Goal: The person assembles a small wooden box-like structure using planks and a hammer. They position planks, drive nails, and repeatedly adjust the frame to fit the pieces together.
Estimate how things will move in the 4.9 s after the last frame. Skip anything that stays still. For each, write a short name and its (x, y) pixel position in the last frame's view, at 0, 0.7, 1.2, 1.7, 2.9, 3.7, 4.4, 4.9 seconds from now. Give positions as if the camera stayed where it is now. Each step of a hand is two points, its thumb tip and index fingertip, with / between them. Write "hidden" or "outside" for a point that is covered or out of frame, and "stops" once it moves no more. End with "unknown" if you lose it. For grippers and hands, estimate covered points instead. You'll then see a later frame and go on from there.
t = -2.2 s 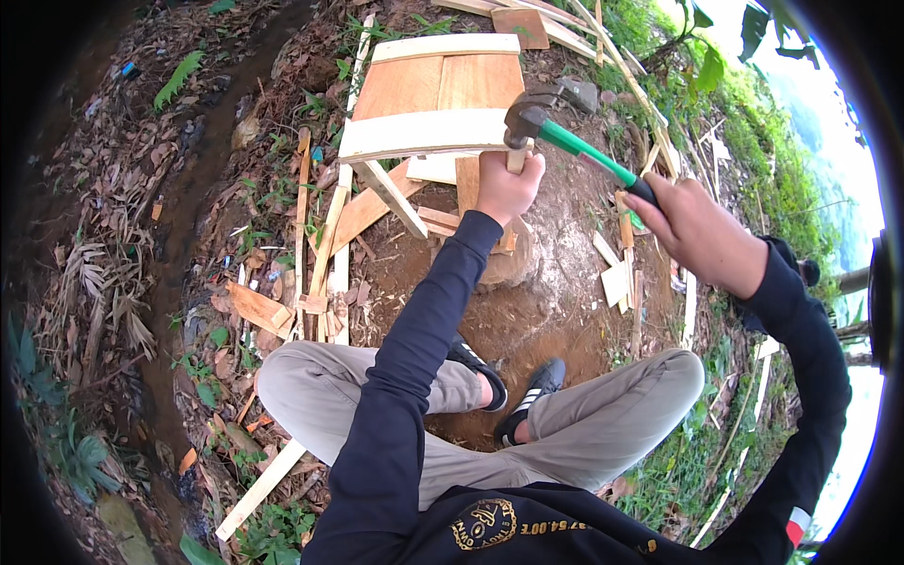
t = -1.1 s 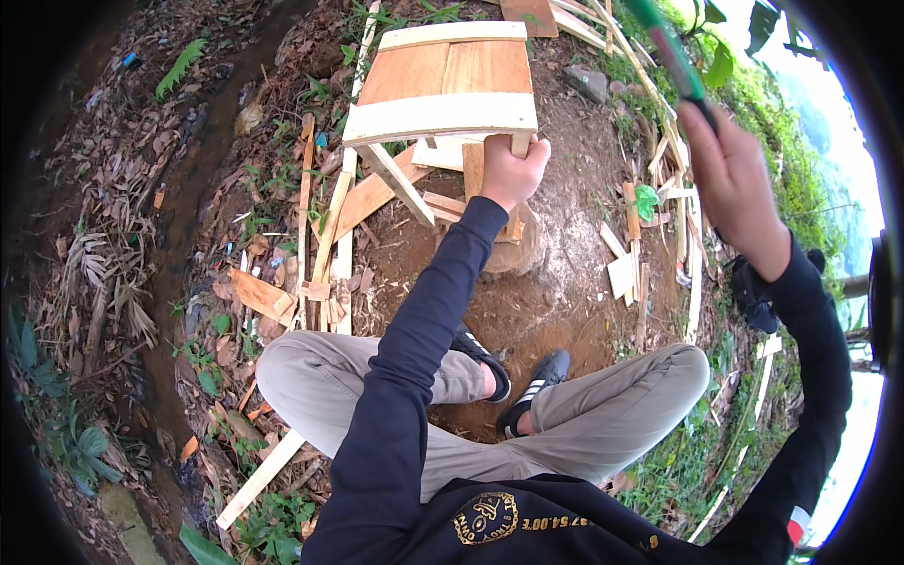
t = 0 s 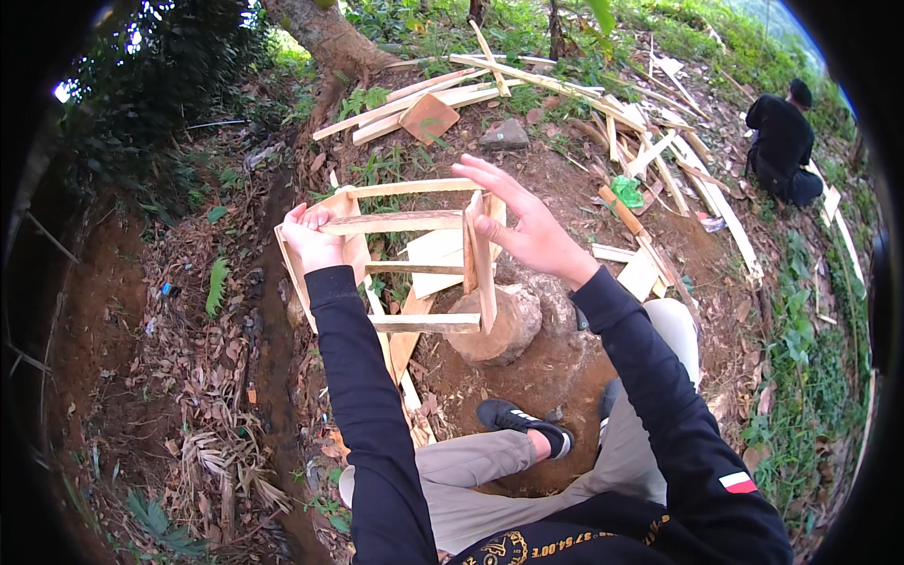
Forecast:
wooden box frame with legs: (395, 254) (364, 256) (373, 275) (382, 292) (528, 187) (511, 200) (545, 156) (560, 154)
left hand: (300, 204)/(296, 225) (254, 217)/(265, 240) (278, 245)/(294, 289) (291, 267)/(308, 305) (558, 340)/(547, 316) (456, 329)/(489, 299) (499, 316)/(464, 313) (523, 298)/(498, 287)
right hand: (476, 220)/(467, 173) (490, 239)/(487, 216) (509, 226)/(463, 263) (513, 239)/(472, 265) (583, 218)/(586, 233) (571, 225)/(584, 250) (599, 205)/(607, 224) (614, 191)/(622, 211)

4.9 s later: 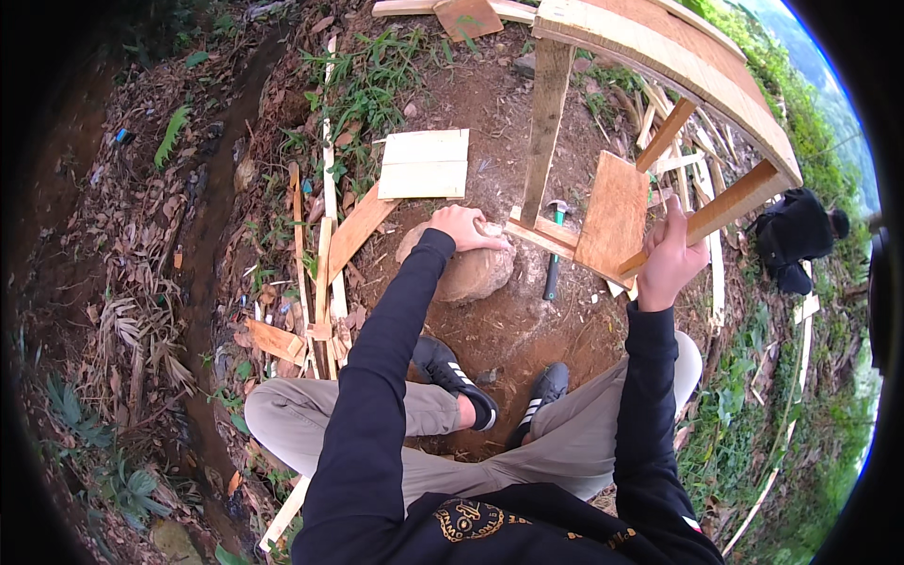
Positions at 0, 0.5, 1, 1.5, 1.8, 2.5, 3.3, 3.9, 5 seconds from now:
wooden box frame with legs: (636, 127) (631, 138) (563, 144) (543, 145) (546, 142) (566, 151) (554, 147) (487, 167) (449, 213)
round log block: (455, 261) (386, 291) stops
left hand: (502, 247)/(476, 222) (354, 244)/(336, 262) (527, 273)/(543, 271) (545, 266)/(552, 257) (536, 268)/(544, 266) (534, 276)/(538, 267) (522, 275)/(531, 274) (521, 260)/(527, 264) (486, 221)/(470, 234)
right hand: (672, 200)/(671, 225) (667, 206)/(667, 226) (600, 192)/(603, 215) (585, 207)/(591, 226) (563, 219)/(580, 244) (571, 225)/(586, 254) (557, 235)/(569, 263) (532, 226)/(530, 241) (515, 255)/(522, 269)

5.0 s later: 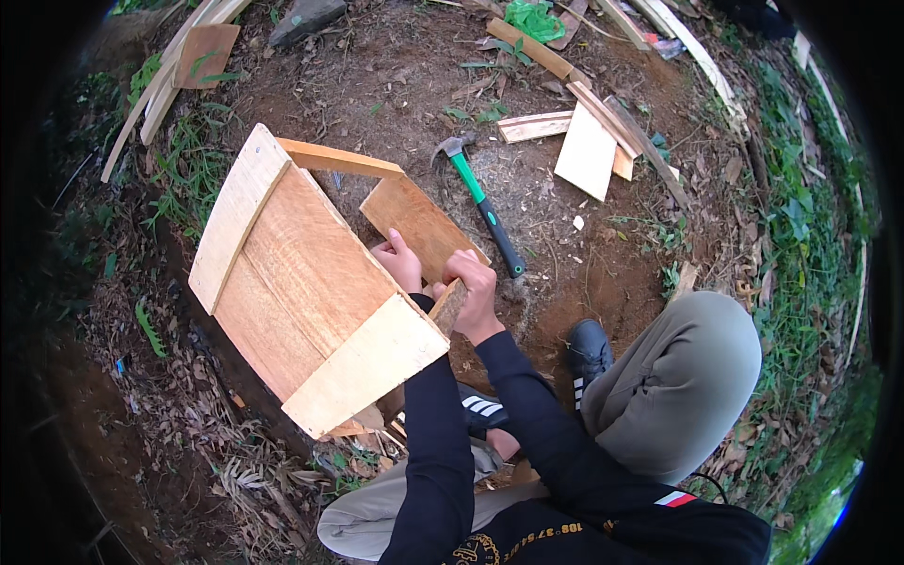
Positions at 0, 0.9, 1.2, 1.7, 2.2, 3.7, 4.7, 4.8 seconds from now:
wooden box frame with legs: (339, 275) (319, 278) (314, 318) (338, 252) (342, 263) (340, 261) (318, 281) (314, 284)
left hand: (394, 224)/(395, 244) (410, 240)/(403, 247) (453, 332)/(460, 345) (420, 293)/(408, 296) (421, 292)/(409, 292) (411, 291)/(396, 297) (430, 315)/(412, 316) (429, 347)/(425, 337)
right hand: (430, 281)/(454, 282) (437, 288)/(449, 280) (444, 266)/(442, 253) (462, 248)/(471, 235) (431, 307)/(411, 280) (454, 253)/(464, 233) (515, 298)/(530, 269) (506, 352)/(518, 323)

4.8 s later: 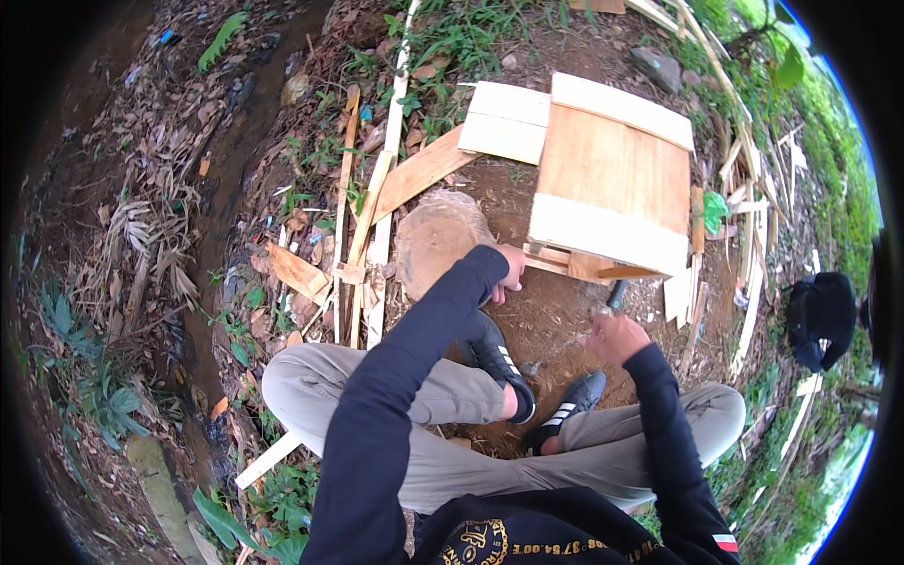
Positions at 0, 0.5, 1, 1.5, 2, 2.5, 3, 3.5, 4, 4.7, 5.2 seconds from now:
small rectangular plywood board: (677, 294) (677, 294) (677, 294) (677, 294) (682, 300) (744, 282) (738, 266) (746, 312) (720, 291) (593, 341) (569, 309)
left hand: (518, 289)/(512, 281) (414, 197)/(411, 194) (425, 195)/(420, 150) (313, 231)/(310, 225) (278, 291)/(273, 291) (300, 300)/(296, 301) (307, 297)/(303, 299) (313, 299)/(306, 298) (307, 313)/(302, 318) (577, 373)/(562, 333) (554, 313)/(548, 303)
right hand: (583, 340)/(600, 331) (624, 335)/(637, 323) (647, 333)/(650, 311) (694, 276)/(694, 269) (664, 298)/(663, 290) (737, 305)/(740, 309) (748, 256)/(752, 258) (762, 273)/(752, 283) (738, 255)/(730, 264) (640, 307)/(623, 307) (583, 326)/(586, 320)

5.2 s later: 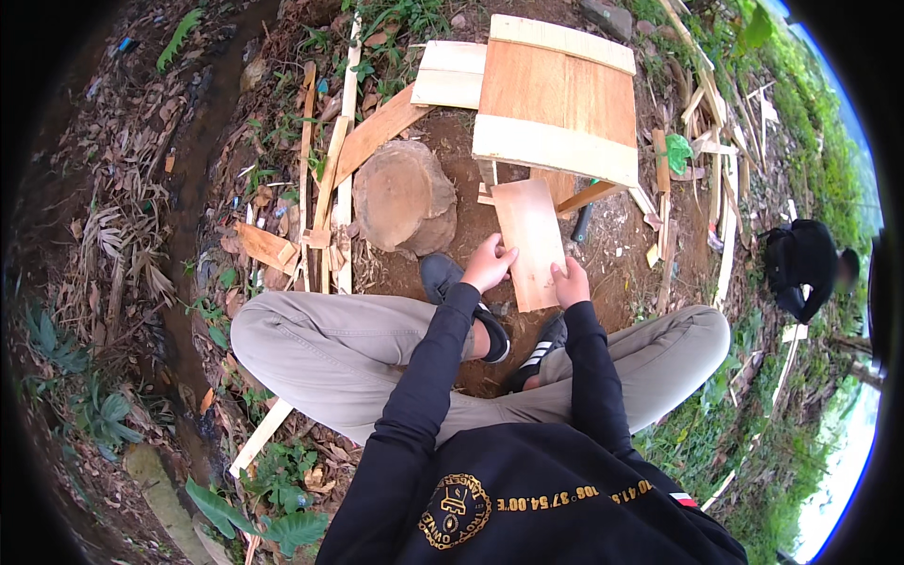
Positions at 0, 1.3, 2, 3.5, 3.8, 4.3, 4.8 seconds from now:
wooden box frame with legs: (555, 113) (555, 113) (555, 113) (571, 110) (583, 108) (572, 106) (580, 100)
small rectangular plywood board: (531, 244) (507, 248) (494, 235) (494, 205) (505, 202) (492, 212) (495, 217)
left hand: (516, 250)/(510, 242) (490, 259)/(491, 244) (436, 170)/(431, 154) (501, 170)/(496, 159) (509, 166)/(509, 154) (494, 164)/(494, 152) (512, 155)/(512, 145)
right hand: (549, 264)/(552, 260) (527, 271)/(525, 265) (539, 279)/(537, 267) (476, 249)/(491, 243) (488, 251)/(501, 241) (497, 255)/(517, 264) (490, 249)/(499, 253)

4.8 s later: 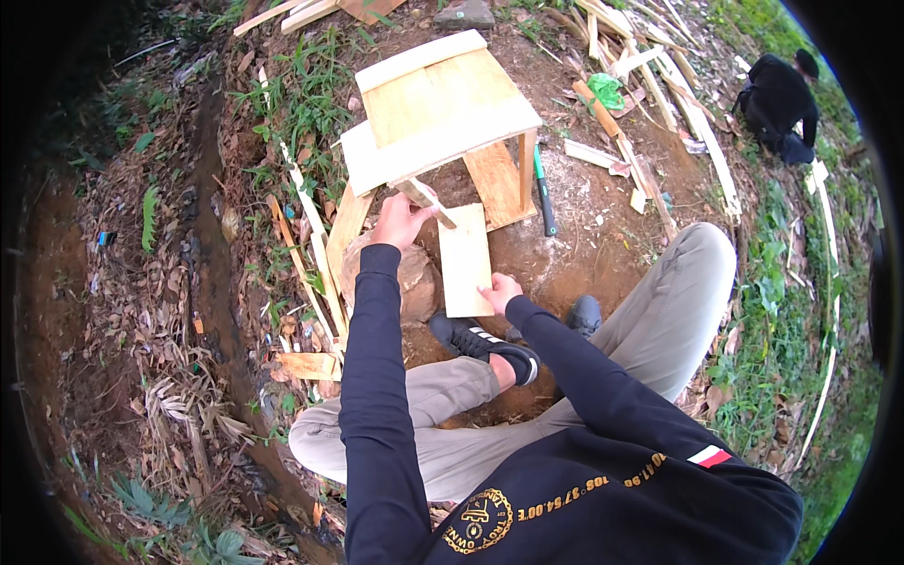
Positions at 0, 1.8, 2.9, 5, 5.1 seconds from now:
wooden box frame with legs: (449, 127) (444, 137) (456, 137) (544, 159) (535, 157)
small rectangular plywood board: (465, 260) (447, 213) (451, 199) (471, 212) (470, 209)
left hand: (435, 207)/(431, 197) (427, 221)/(422, 209) (440, 215)/(434, 203) (476, 219)/(447, 223) (473, 218)/(444, 220)
right hand: (478, 288)/(488, 286) (468, 231)/(469, 245) (474, 223)/(482, 223) (539, 190)/(549, 175) (536, 194)/(547, 176)

